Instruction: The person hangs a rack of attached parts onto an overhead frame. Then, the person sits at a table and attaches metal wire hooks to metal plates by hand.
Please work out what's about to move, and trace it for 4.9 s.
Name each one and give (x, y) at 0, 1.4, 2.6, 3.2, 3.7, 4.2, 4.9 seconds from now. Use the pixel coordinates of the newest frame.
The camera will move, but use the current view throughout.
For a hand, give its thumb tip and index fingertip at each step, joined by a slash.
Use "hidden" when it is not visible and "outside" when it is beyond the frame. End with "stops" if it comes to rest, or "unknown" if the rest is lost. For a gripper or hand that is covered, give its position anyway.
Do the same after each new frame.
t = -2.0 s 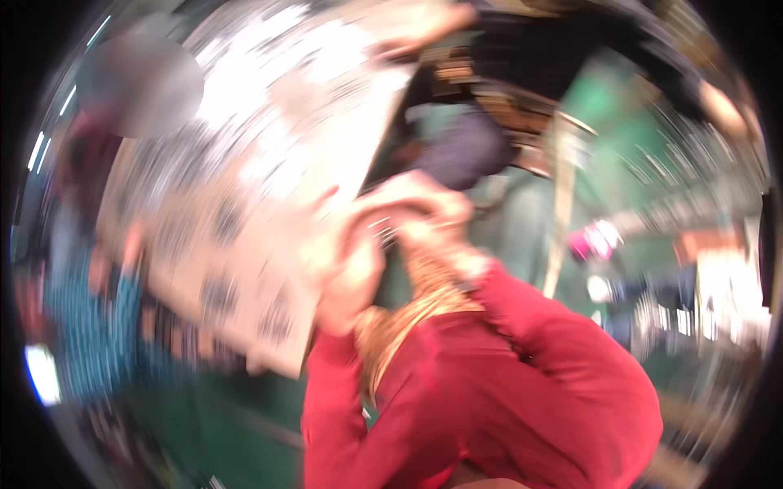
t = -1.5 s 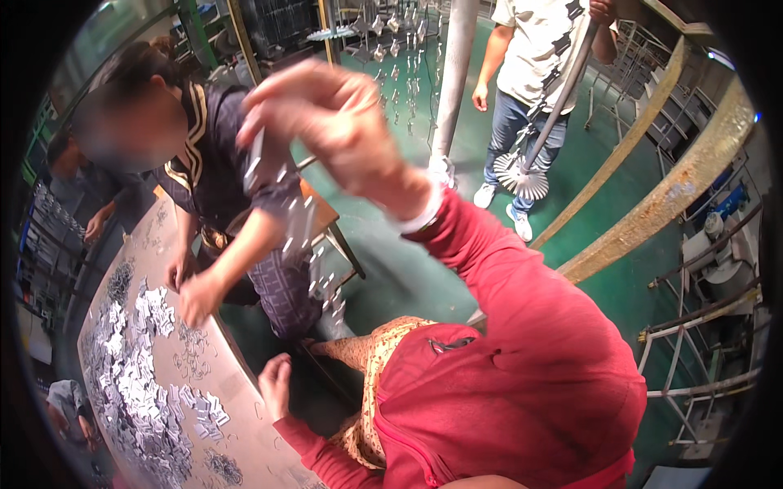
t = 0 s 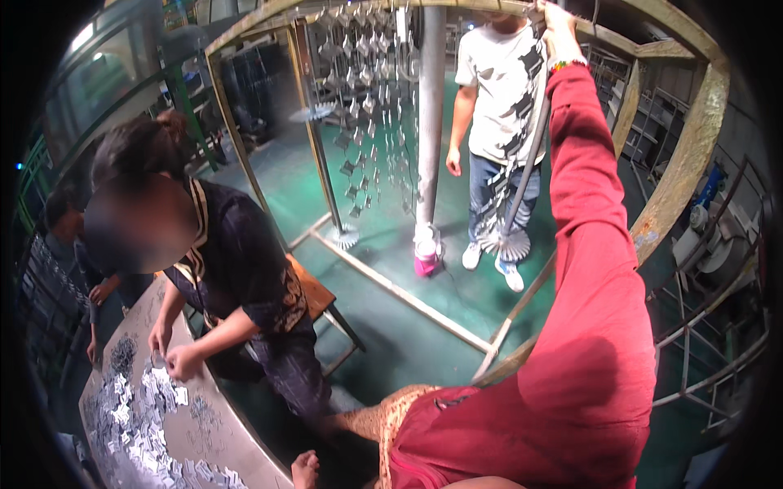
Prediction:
chain of hooked metal plates: (519, 128) (311, 352) (311, 352) (311, 352) (311, 352) hidden hidden
metal plate with linked hooks and plates: hidden (233, 477) outside outside outside outside (281, 481)
flat metal plate: hidden hidden hidden hidden (237, 473) (263, 488) (259, 470)
left hand: (313, 456)/(313, 452) outside outside outside outside outside outside
right hand: outside (245, 479)/(230, 476) outside (236, 459)/(250, 453) (239, 474)/(231, 464) (259, 486)/(251, 480) (255, 463)/(248, 458)

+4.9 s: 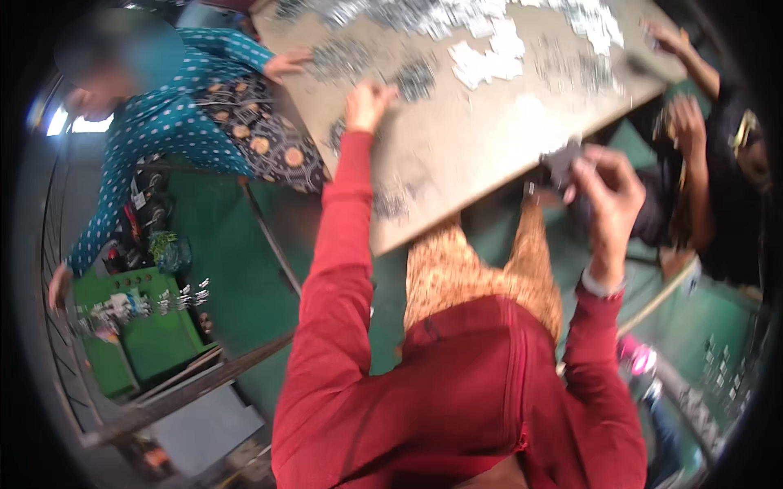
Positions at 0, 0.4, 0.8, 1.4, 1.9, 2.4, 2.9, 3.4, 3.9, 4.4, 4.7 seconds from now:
metal plate with linked hooks and plates: (541, 189) (609, 239) (631, 221) (679, 195) (650, 216) (652, 263) hidden hidden hidden hidden hidden
flat metal plate: (562, 163) (630, 251) (649, 247) (681, 184) (652, 206) (675, 225) (677, 227) (642, 198) (655, 194) (665, 200) (653, 202)
left hand: (397, 90)/(381, 91) (432, 325)/(419, 311) (382, 351)/(384, 342) (429, 370)/(418, 368) (402, 370)/(400, 367) (411, 364)/(405, 365) (423, 362)/(424, 361) (437, 376)/(437, 354) (427, 380)/(435, 369) (398, 375)/(416, 357) (412, 293)/(429, 273)
right hand: (576, 164)/(581, 154) (650, 212)/(655, 192) (682, 263)/(684, 236) (694, 195)/(692, 181) (665, 216)/(666, 198) (685, 240)/(689, 217) (683, 247)/(690, 224) (651, 206)/(656, 193) (665, 203)/(669, 186) (673, 209)/(675, 197) (662, 211)/(669, 198)

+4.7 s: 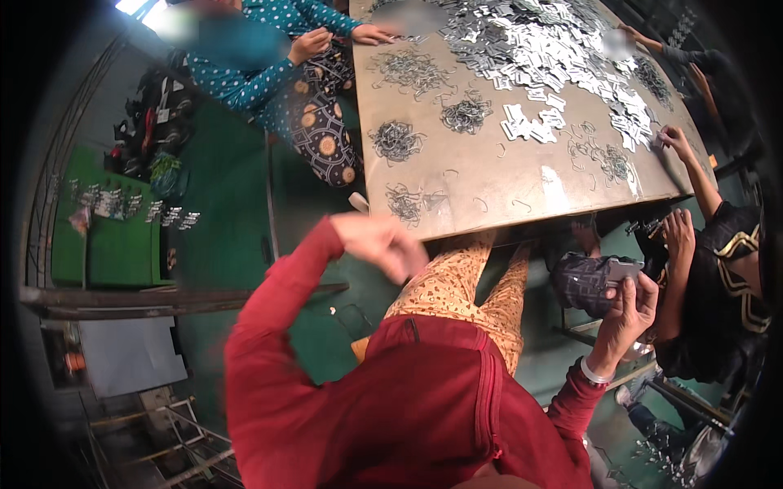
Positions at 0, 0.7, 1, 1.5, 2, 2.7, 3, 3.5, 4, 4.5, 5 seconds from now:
metal plate with linked hooks and plates: hidden hidden hidden (574, 246) (561, 262) (532, 272) (531, 271) (541, 269) (520, 272) (516, 259) (521, 263)
flat metal plate: (624, 273) (611, 247) (604, 248) (612, 245) (588, 249) (552, 259) (547, 257) (547, 268) hidden hidden hidden
flat metal plate: hidden hidden hidden hidden hidden hidden hidden hidden (535, 129) (538, 157) (549, 229)
wire hook: hidden hidden hidden hidden hidden (572, 236) (563, 231) hidden hidden hidden (536, 237)
left hand: (405, 282)/(423, 273) (443, 128)/(440, 124) (444, 116)/(441, 115) (443, 122)/(441, 119) (448, 114)/(447, 114) (557, 252)/(561, 245) (553, 248)/(556, 245) (542, 257)/(544, 255) (518, 269)/(515, 262) (511, 247)/(512, 243) (529, 248)/(529, 244)
right hand: (630, 281)/(638, 272) (617, 249)/(624, 247) (610, 249)/(616, 245) (620, 252)/(631, 246) (595, 257)/(605, 250) (559, 269)/(565, 264) (553, 268)/(561, 262) (586, 250)/(579, 242) (529, 133)/(546, 137) (547, 157)/(550, 152) (556, 219)/(560, 211)

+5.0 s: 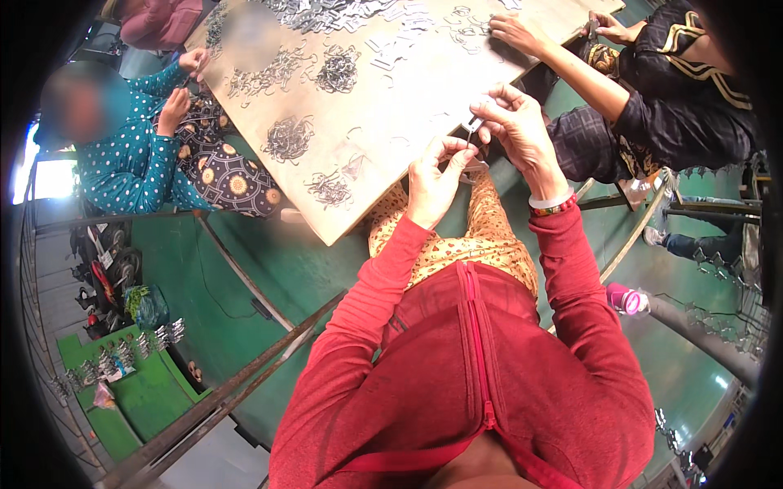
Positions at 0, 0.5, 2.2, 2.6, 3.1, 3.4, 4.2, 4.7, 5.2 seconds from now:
metal plate with linked hooks and plates: (472, 171) hidden (459, 183) (463, 176) (462, 170) (481, 186) (457, 167) (442, 156) (466, 157)
flat metal plate: (477, 121) (469, 132) (471, 157) (467, 155) hidden hidden hidden hidden hidden
flat metal plate: hidden hidden hidden hidden (380, 65) (412, 72) (467, 122) (471, 130) (468, 137)
left hand: (470, 151)/(469, 148) (467, 168)/(463, 164) (457, 140)/(460, 130) (458, 149)/(463, 145) (450, 169)/(451, 165) (452, 164)/(451, 159) (463, 155)/(461, 151) (428, 145)/(414, 118) (320, 101)/(320, 97)
right hand: (478, 107)/(479, 97) (477, 124)/(476, 118) (483, 164)/(484, 152) (479, 169)/(480, 154) (382, 63)/(384, 54) (405, 67)/(396, 56) (479, 117)/(470, 95) (486, 138)/(484, 114) (483, 145)/(478, 125)

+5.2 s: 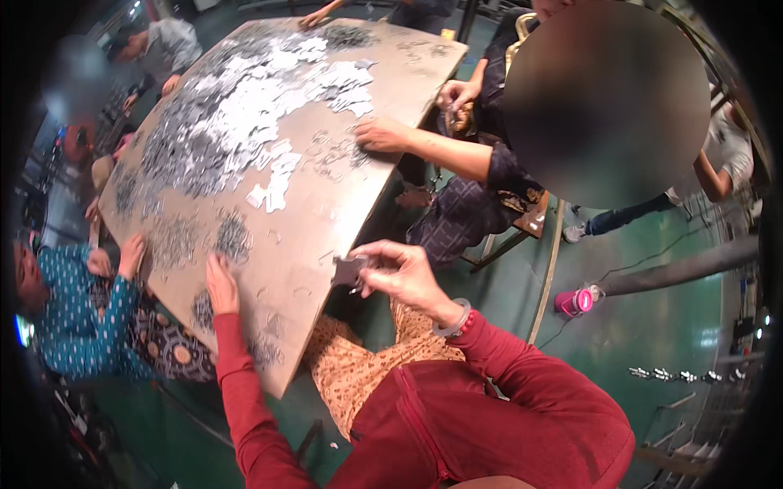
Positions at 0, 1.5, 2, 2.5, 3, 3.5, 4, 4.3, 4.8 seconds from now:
metal plate with linked hooks and plates: (355, 289) (366, 294) (345, 279) (360, 292) hidden hidden hidden (352, 310) (348, 304)
flat metal plate: hidden (270, 191) (298, 218) (349, 254) (325, 275) (330, 280) (337, 283) (335, 291) (345, 281)
left hand: (225, 259)/(224, 256) (363, 297)/(354, 296) (332, 280)/(328, 277) (353, 286)/(346, 284) (339, 296)/(334, 291) (248, 241)/(244, 238) (249, 242)/(245, 239) (255, 236)/(250, 234) (236, 228)/(231, 228)
right hand: (365, 272)/(354, 255) (273, 199)/(277, 178) (310, 216)/(307, 203) (344, 249)/(339, 228) (346, 273)/(341, 258) (343, 283)/(337, 271) (351, 285)/(343, 273) (350, 295)/(343, 281) (359, 281)/(353, 267)

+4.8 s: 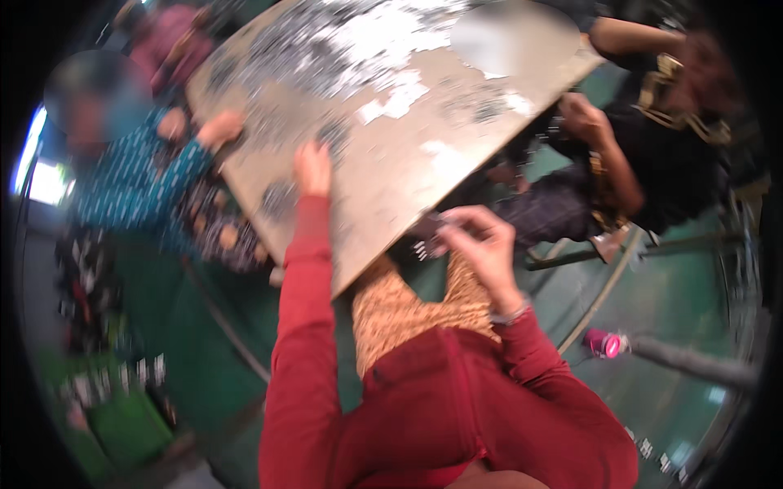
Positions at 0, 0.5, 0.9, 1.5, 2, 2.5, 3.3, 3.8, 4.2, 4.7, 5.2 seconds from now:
metal plate with linked hooks and plates: (422, 251) (411, 255) (434, 267) (420, 248) (432, 256) (431, 239) (462, 218) (432, 245) (438, 222) (430, 232) (413, 246)
flat metal plate: (427, 227) (423, 235) (414, 243) (426, 219) (431, 227) (442, 208) hidden hidden hidden hidden hidden
flat metal plate: hidden hidden hidden hidden hidden hidden hidden (397, 91) (412, 127) (436, 193) (427, 223)
wire hook: hidden hidden hidden (416, 183) (417, 203) (434, 178) hidden hidden hidden hidden hidden
left hand: (322, 152)/(315, 151) (340, 156)/(332, 158) (316, 162)/(311, 151) (410, 200)/(413, 197) (418, 218)/(422, 215) (428, 190)/(436, 191) (441, 217)/(442, 216) (427, 242)/(423, 241) (426, 223)/(427, 216) (428, 214)/(427, 211) (387, 229)/(374, 218)
right hand: (440, 231)/(439, 217) (440, 229)/(435, 224) (429, 235)/(423, 233) (444, 215)/(437, 207) (448, 231)/(443, 223) (460, 211)/(458, 202) (487, 201)/(478, 191) (391, 94)/(393, 91) (422, 124)/(422, 116) (438, 178)/(439, 159) (437, 229)/(441, 216)

